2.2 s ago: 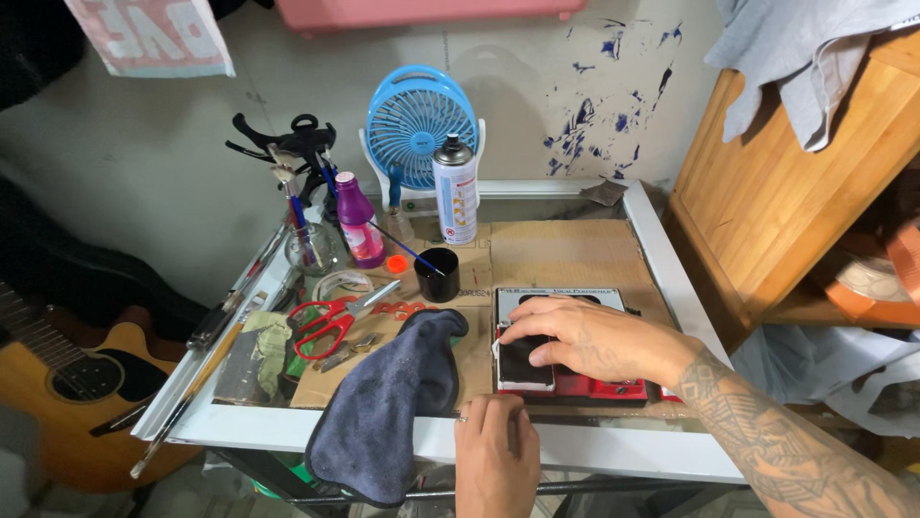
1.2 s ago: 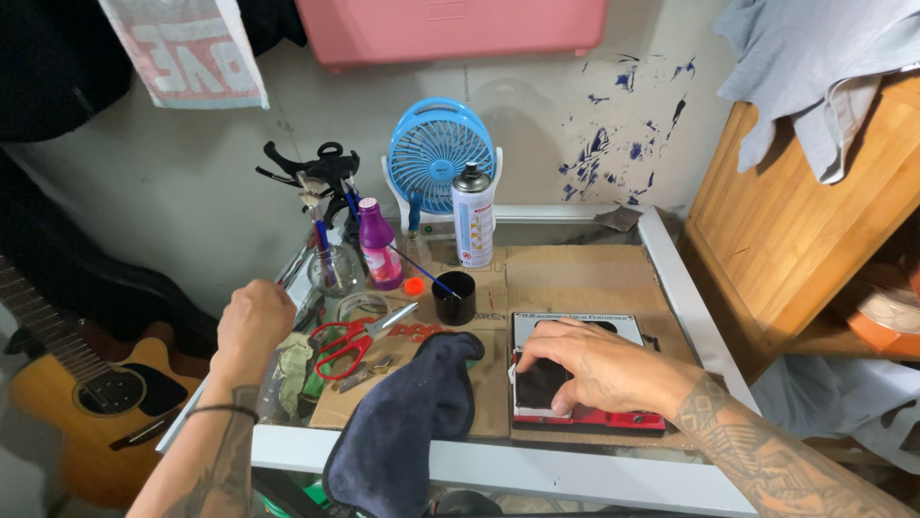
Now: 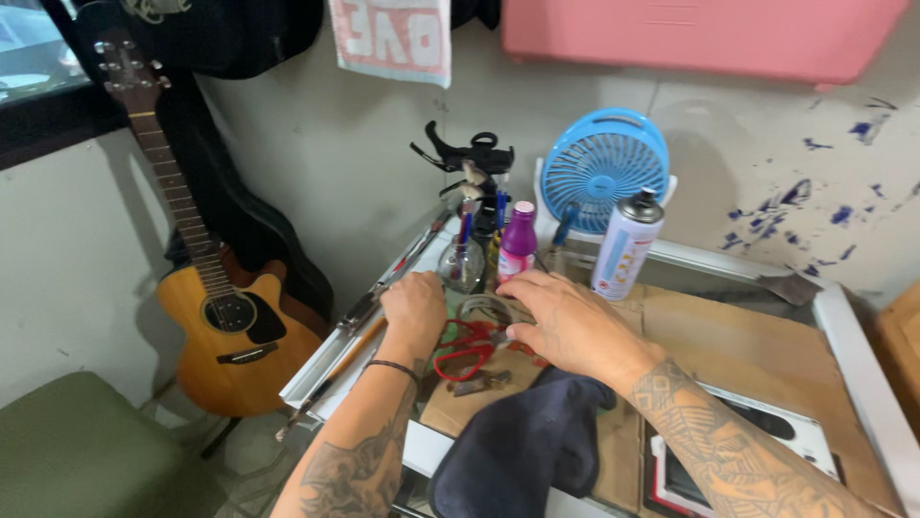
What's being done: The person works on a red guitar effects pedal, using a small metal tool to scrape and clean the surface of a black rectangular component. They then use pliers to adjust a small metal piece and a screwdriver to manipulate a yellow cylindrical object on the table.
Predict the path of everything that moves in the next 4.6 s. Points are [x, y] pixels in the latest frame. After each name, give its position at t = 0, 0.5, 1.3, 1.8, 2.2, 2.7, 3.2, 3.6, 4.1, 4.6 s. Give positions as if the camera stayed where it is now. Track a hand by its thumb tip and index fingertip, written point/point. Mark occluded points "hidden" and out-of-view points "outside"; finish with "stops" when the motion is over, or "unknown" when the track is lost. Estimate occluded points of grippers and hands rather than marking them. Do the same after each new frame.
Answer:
black and red pliers: hidden hidden [479, 307] [667, 496] outside outside outside stops
left hand: [429, 288]/[428, 291] [431, 281]/[428, 284] [470, 285]/[468, 287] [654, 480]/[652, 493] outside outside outside outside outside outside
right hand: [510, 332]/[505, 292] [491, 308]/[486, 271] [529, 299]/[511, 269] [670, 475]/[650, 442] outside [741, 511]/[715, 458] [751, 516]/[724, 462] [750, 515]/[723, 462] [738, 510]/[721, 460] [736, 511]/[721, 461]

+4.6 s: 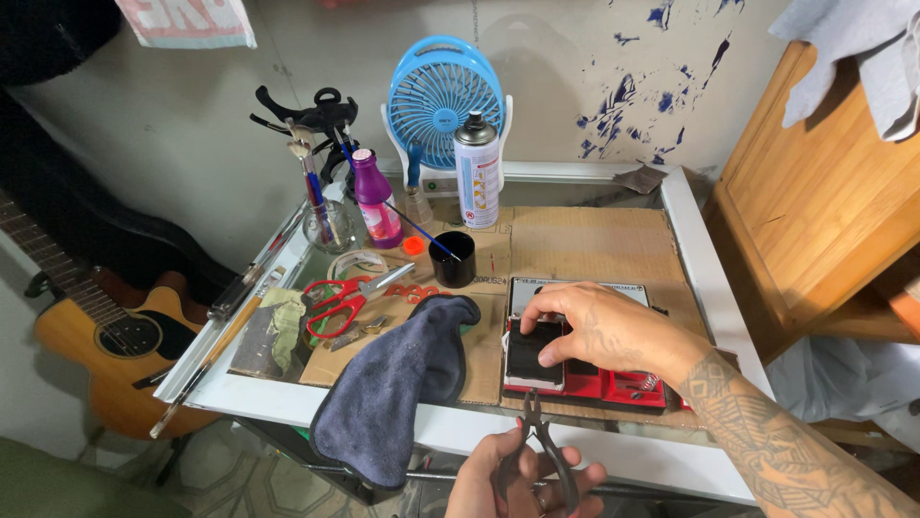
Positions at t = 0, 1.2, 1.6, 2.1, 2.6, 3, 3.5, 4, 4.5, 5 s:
black and red pliers: [533, 445] hidden [286, 314] [265, 325] [267, 312] [271, 299] [258, 336] stops
left hand: [513, 432]/[556, 446] [452, 381]/[446, 415] [289, 310]/[270, 308] [262, 318]/[245, 316] [259, 310]/[243, 306] [263, 301]/[251, 307] [340, 333]/[302, 280] [329, 333]/[302, 276] [350, 247]/[339, 232] [390, 206]/[363, 195]
right hand: [540, 369]/[530, 333] [484, 378]/[460, 330] [439, 379]/[418, 322] [427, 375]/[406, 324] [430, 369]/[411, 319] [424, 346]/[409, 298] [416, 330]/[399, 288] [433, 291]/[425, 249] [437, 286]/[430, 242] [462, 281]/[455, 240]

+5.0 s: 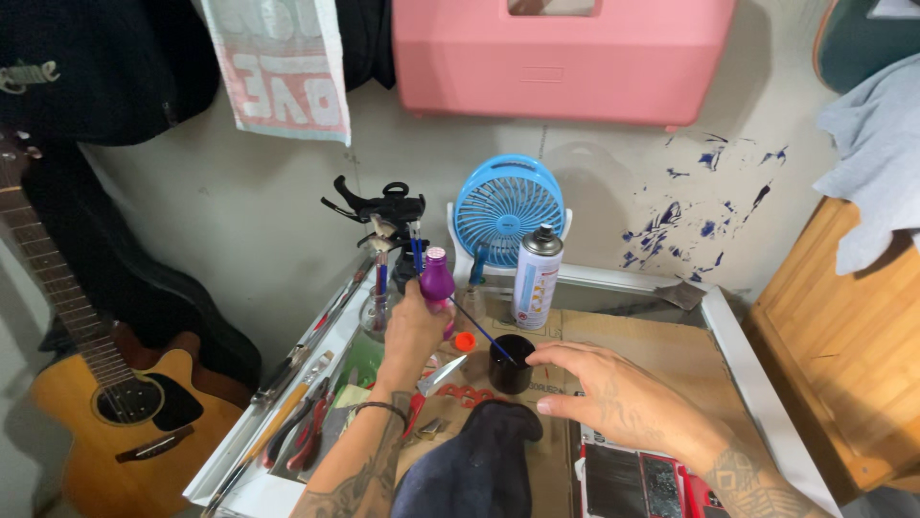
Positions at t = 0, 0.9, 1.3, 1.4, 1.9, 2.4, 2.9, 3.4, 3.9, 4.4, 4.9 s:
purple bottle: [437, 288] [510, 300] [589, 292] [609, 283] [612, 286] [603, 287] [611, 284] stops
orange bottle cap: [464, 342] [464, 342] [464, 342] [464, 342] [468, 339] [455, 331] [517, 336] [572, 340] stops
black cup with a thin blue brush: [510, 364] [510, 364] [510, 364] [510, 364] [510, 364] [510, 364] [510, 364] [510, 364] [510, 353] [539, 337] [536, 338]
left hand: [451, 304]/[425, 288] [524, 331]/[481, 298] [495, 337]/[488, 331] [461, 344]/[453, 341] [461, 342]/[452, 334] [448, 344]/[442, 333] [583, 344]/[576, 334] [438, 281]/[439, 277] [488, 367]/[485, 348] [442, 305]/[420, 287] [433, 290]/[416, 288]
right hand: [545, 406]/[531, 357] [529, 368]/[528, 278] [558, 341]/[564, 288] [576, 330]/[589, 281] [587, 316]/[602, 289] [581, 325]/[600, 295] [629, 339]/[639, 332] [600, 341]/[608, 338] [505, 376]/[513, 324] [529, 351]/[547, 310] [520, 326]/[526, 292]

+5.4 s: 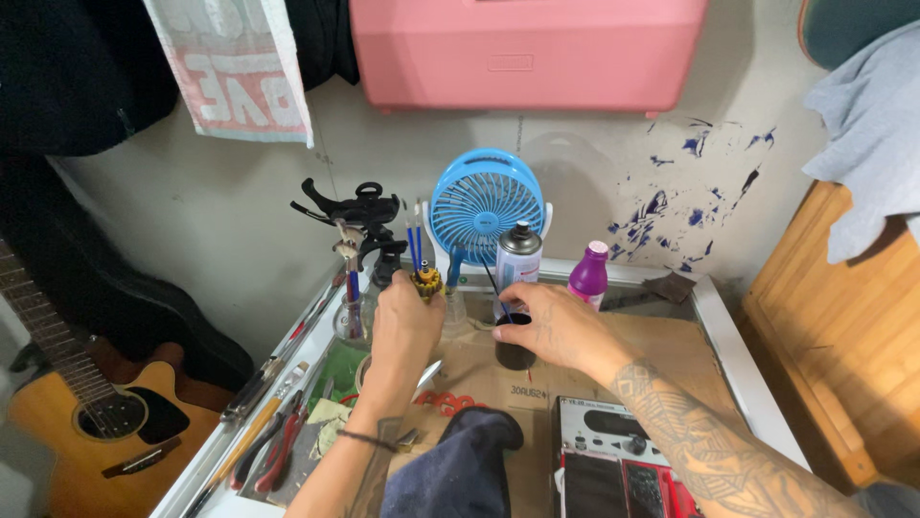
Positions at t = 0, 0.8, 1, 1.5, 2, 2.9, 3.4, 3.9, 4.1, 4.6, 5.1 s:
yellow cylindrical screwdriver bit holder: [427, 283] [518, 395] stops
blue-handled paintbrushes: [415, 245] [521, 347] [517, 345] [510, 341] [513, 328] [275, 301] [323, 319] [325, 327] stops
small yellow screwdriver handle with metal tip: hidden hidden hidden hidden hidden hidden hidden hidden [510, 378] [505, 346] [473, 378]
left hand: [436, 293]/[412, 286] [531, 408]/[502, 384] [525, 415]/[492, 394] [523, 417]/[493, 380] [521, 410]/[495, 377] [306, 308]/[302, 310] [353, 327]/[325, 328] [447, 368]/[446, 355] [509, 397]/[506, 365] [506, 349]/[497, 334] [473, 382]/[481, 379]
right hand: [497, 334]/[507, 299] [541, 404]/[534, 363] [520, 409]/[513, 369] [498, 355]/[499, 347] [511, 308]/[507, 302] [456, 322]/[456, 306] [493, 331]/[492, 312] [541, 355]/[518, 346] [537, 386]/[516, 367] [547, 355]/[537, 344] [543, 372]/[533, 356]

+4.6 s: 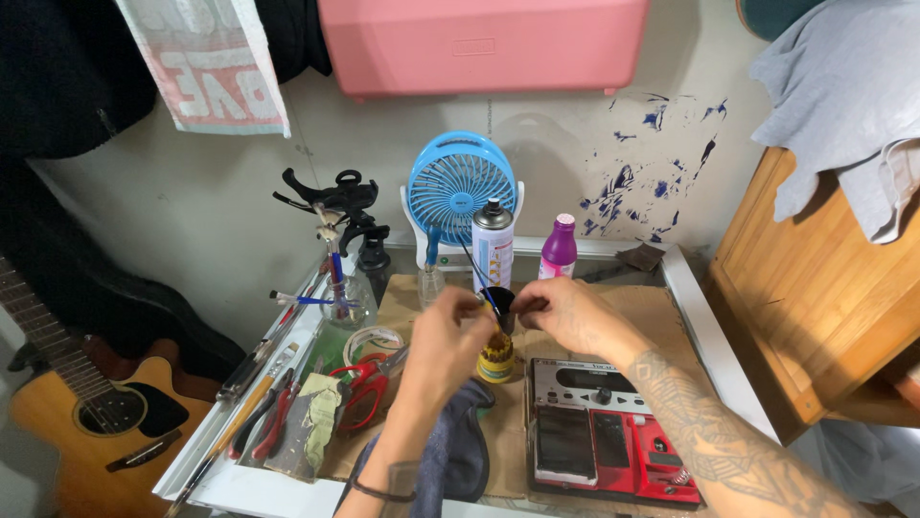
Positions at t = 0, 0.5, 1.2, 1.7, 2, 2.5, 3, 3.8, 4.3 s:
small yellow screwdriver handle with metal tip: [484, 312] [458, 347] [455, 351] [458, 344] stops
left hand: [485, 314]/[477, 302] [458, 349]/[466, 347] [466, 361]/[454, 336] [490, 378]/[475, 345] [504, 376]/[481, 345] stops
right hand: [526, 320]/[517, 311] [523, 336]/[513, 323] [509, 357]/[504, 348] [501, 364]/[505, 357] [497, 355]/[501, 353] [525, 351]/[503, 333] [523, 355]/[504, 335] [510, 375]/[492, 341] [521, 361]/[496, 336]

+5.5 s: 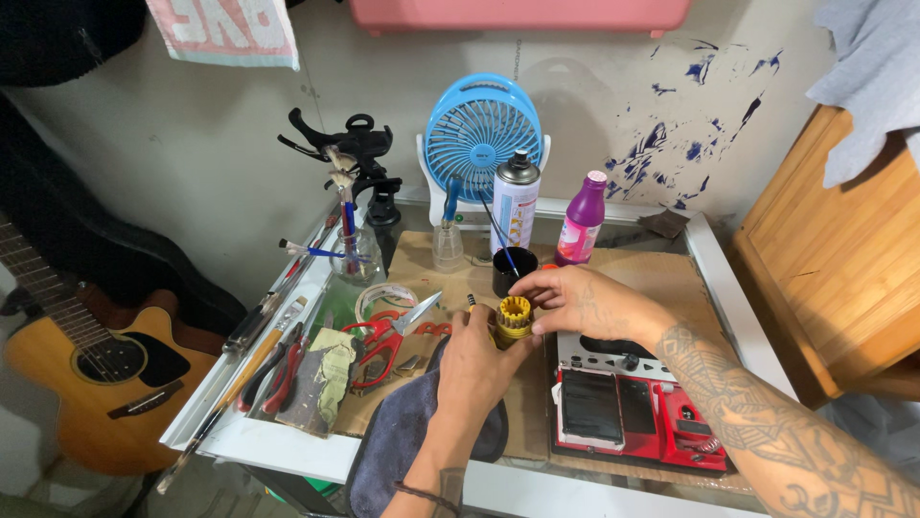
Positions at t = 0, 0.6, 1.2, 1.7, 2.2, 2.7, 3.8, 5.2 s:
right hand: [535, 333]/[511, 299] [533, 332]/[508, 303] [529, 337]/[506, 304] [524, 344]/[510, 304] [534, 340]/[506, 300] [533, 333]/[503, 301] [534, 332]/[502, 304] [537, 331]/[534, 321]

